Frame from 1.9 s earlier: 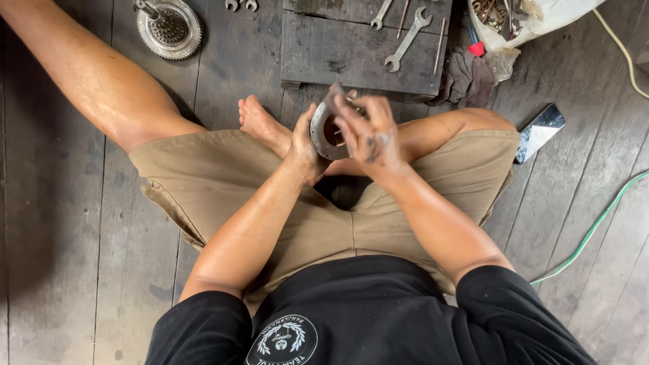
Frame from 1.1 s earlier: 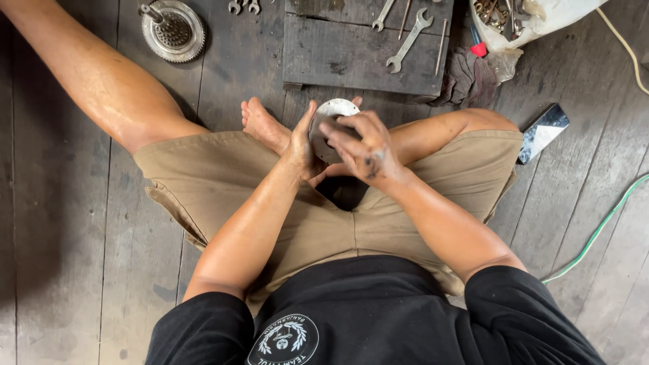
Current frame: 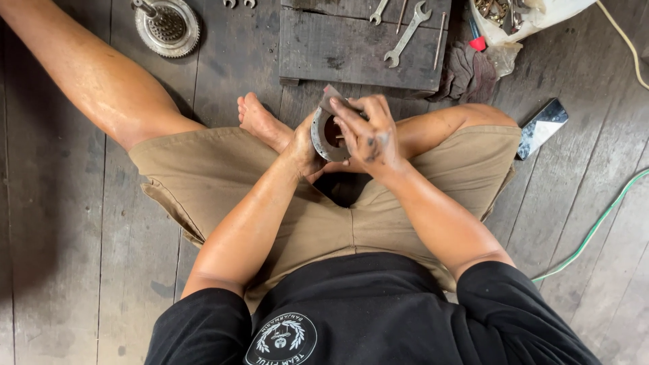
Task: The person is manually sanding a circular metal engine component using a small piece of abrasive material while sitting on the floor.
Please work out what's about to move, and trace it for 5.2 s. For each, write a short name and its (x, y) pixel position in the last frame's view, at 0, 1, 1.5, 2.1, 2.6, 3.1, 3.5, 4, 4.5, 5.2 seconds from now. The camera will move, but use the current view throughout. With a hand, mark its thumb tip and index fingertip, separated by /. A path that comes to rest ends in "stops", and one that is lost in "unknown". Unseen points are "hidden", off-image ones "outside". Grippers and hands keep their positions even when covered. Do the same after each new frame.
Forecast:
flat brown abrasive piece: (338, 103) (333, 109) (330, 118) (324, 130) (321, 129) (322, 122) (345, 100) (340, 103) (329, 112) (337, 108)
left hand: (309, 99)/(344, 118) (310, 100)/(343, 113) (310, 101)/(341, 111) (312, 103)/(341, 110) (315, 102)/(342, 109) (313, 103)/(340, 108) (315, 106)/(340, 111) (298, 95)/(340, 94) (300, 103)/(337, 106) (303, 99)/(339, 93)
right hand: (339, 119)/(332, 102) (332, 125)/(328, 107) (330, 129)/(323, 110) (321, 141)/(315, 122) (317, 141)/(311, 121) (322, 135)/(318, 116) (343, 114)/(341, 94) (340, 118)/(335, 96) (332, 128)/(325, 106) (341, 121)/(334, 102)

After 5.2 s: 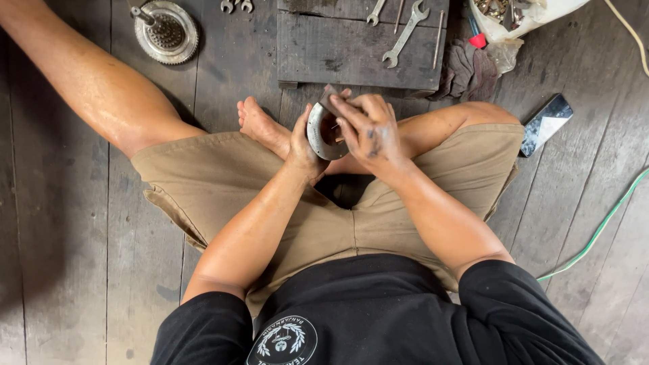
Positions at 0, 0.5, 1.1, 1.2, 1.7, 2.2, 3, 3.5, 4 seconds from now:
flat brown abrasive piece: (336, 104) (333, 102) (317, 128) (323, 113) (324, 106) (332, 101) (324, 111) (316, 121) (316, 120)
left hand: (302, 97)/(338, 90) (301, 98)/(335, 95) (307, 86)/(343, 95) (300, 98)/(331, 98) (300, 99)/(334, 88) (295, 106)/(326, 112) (291, 99)/(336, 93) (290, 100)/(333, 100) (287, 103)/(330, 101)
right hand: (340, 118)/(333, 98) (338, 117)/(330, 96) (323, 141)/(313, 124) (328, 125)/(321, 110) (330, 123)/(322, 105) (334, 118)/(327, 95) (330, 129)/(320, 108) (320, 136)/(311, 116) (322, 138)/(312, 116)

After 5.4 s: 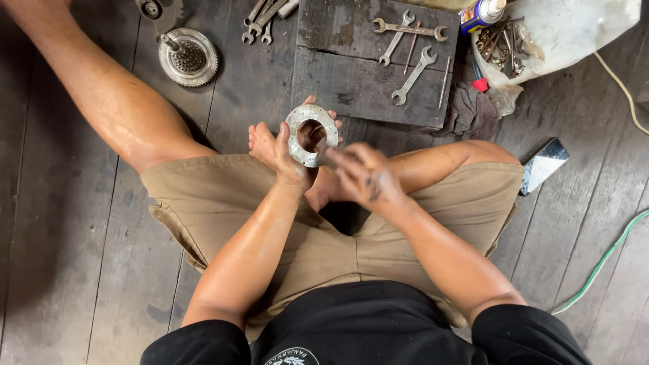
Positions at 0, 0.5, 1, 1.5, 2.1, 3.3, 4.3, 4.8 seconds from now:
circular silver metal ring component: (311, 135) (295, 135) (311, 141) (319, 141) (323, 147) (319, 139) (332, 148) (324, 145)
flat brown abrasive piece: (330, 155) (321, 145) (335, 149) (338, 151) (354, 144) (341, 145) (379, 133) (338, 152)
left hand: (272, 118)/(301, 90) (265, 128)/(273, 118) (280, 124)/(316, 104) (294, 119)/(330, 112) (300, 125)/(332, 127) (292, 121)/(325, 118) (313, 136)/(343, 122) (299, 124)/(337, 116)
right hand: (338, 171)/(330, 155) (322, 168)/(313, 147) (345, 164)/(331, 146) (354, 158)/(348, 142) (360, 152)/(353, 132) (332, 173)/(328, 148) (388, 130)/(405, 111) (339, 162)/(337, 138)

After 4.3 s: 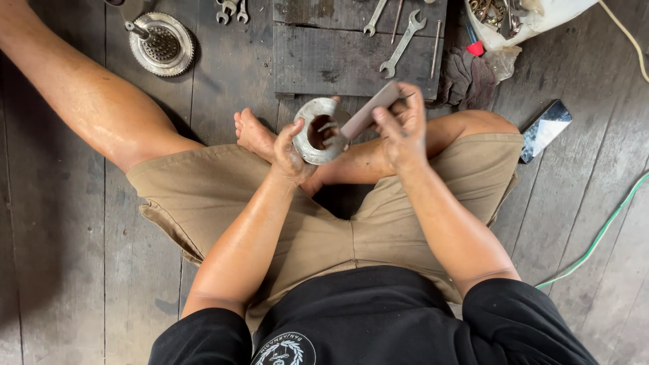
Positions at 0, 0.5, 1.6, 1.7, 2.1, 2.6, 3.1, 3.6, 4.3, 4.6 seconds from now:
circular silver metal ring component: (320, 131) (312, 128) (309, 127) (309, 127) (311, 125) (312, 127) (303, 123) (299, 124) (298, 124) (292, 121)
flat brown abrasive piece: (369, 111) (327, 134) (326, 119) (331, 113) (327, 118) (327, 110) (325, 119) (324, 119) (327, 113) (328, 111)
left hand: (299, 119)/(330, 102) (283, 108)/(324, 96) (274, 103)/(313, 100) (276, 104)/(316, 99) (289, 104)/(321, 92) (276, 110)/(313, 98) (266, 113)/(278, 104) (266, 115)/(279, 121) (271, 116)/(267, 123) (240, 118)/(251, 111)
right hand: (378, 107)/(395, 85) (328, 145)/(324, 120) (313, 177)/(319, 111) (311, 177)/(314, 113) (309, 187)/(310, 119) (310, 176)/(313, 112) (310, 183)/(306, 126) (310, 182)/(308, 123) (311, 185)/(305, 127) (311, 179)/(311, 116)

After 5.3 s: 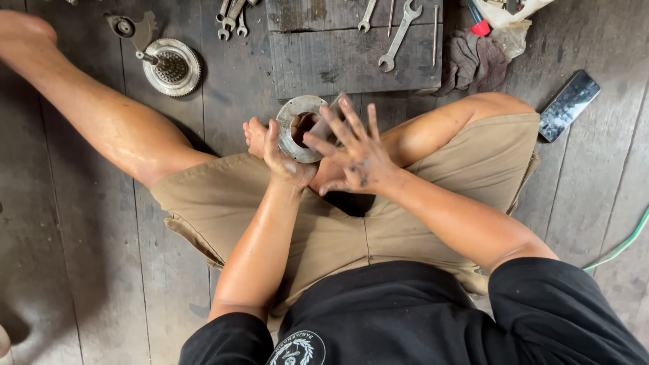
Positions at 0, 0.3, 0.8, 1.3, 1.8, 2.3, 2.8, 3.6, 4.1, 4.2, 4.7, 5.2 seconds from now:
circular silver metal ring component: (303, 129) (309, 130) (312, 131) (320, 134) (328, 139) (329, 137) (327, 140) (328, 143) stops
flat brown abrasive piece: (328, 121) (333, 110) (330, 120) (339, 109) (349, 105) (347, 109) (336, 121) (340, 114) (336, 125) (347, 107) stops
left hand: (272, 125)/(271, 133) (260, 133)/(267, 117) (268, 117)/(305, 105) (288, 119)/(322, 113) (295, 122)/(329, 116) (306, 122)/(338, 116) (309, 118)/(336, 124) (314, 112)/(341, 129) (320, 114)/(343, 130) (320, 116)/(342, 132) (312, 113)/(347, 131) (302, 111)/(335, 126)
right hand: (319, 189)/(308, 128) (322, 184)/(310, 124) (318, 193)/(305, 127) (324, 164)/(313, 114) (329, 137)/(338, 92) (325, 145)/(344, 86) (324, 144)/(339, 85) (329, 147)/(333, 85) (329, 150)/(334, 92) (329, 149)/(342, 97) (328, 146)/(334, 116) (330, 140)/(344, 115)

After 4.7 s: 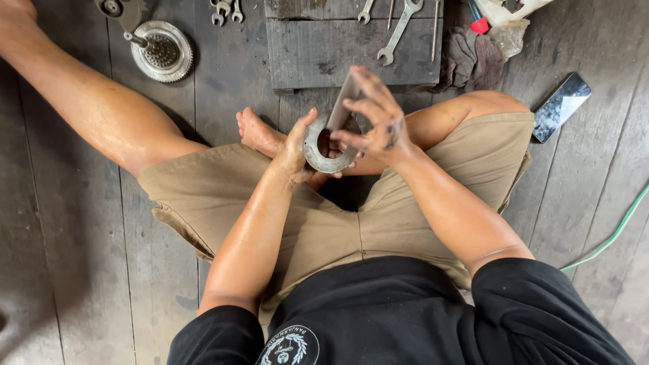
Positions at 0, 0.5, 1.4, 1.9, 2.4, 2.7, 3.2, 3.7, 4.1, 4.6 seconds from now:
circular silver metal ring component: (330, 143) (329, 140) (319, 111) (310, 90) (311, 97) (312, 96) (317, 94) (317, 98) (317, 100) (312, 94)
flat brown abrasive piece: (344, 101) (344, 105) (340, 107) (329, 92) (320, 101) (324, 83) (330, 72) (322, 83) (329, 75) (321, 91)
left hand: (311, 108)/(345, 128) (301, 107)/(333, 123) (311, 111)/(320, 96) (305, 95)/(305, 87) (305, 87)/(311, 90) (304, 88)/(309, 91) (305, 88)/(310, 93) (302, 81)/(313, 94) (306, 85)/(311, 96) (312, 76)/(307, 80)
right hand: (326, 142)/(333, 111) (329, 135)/(343, 111) (329, 130)/(346, 104) (318, 115)/(336, 83) (313, 124)/(328, 77) (312, 120)/(326, 72) (312, 106)/(329, 69) (310, 114)/(327, 73) (316, 111)/(331, 66) (313, 120)/(323, 77)

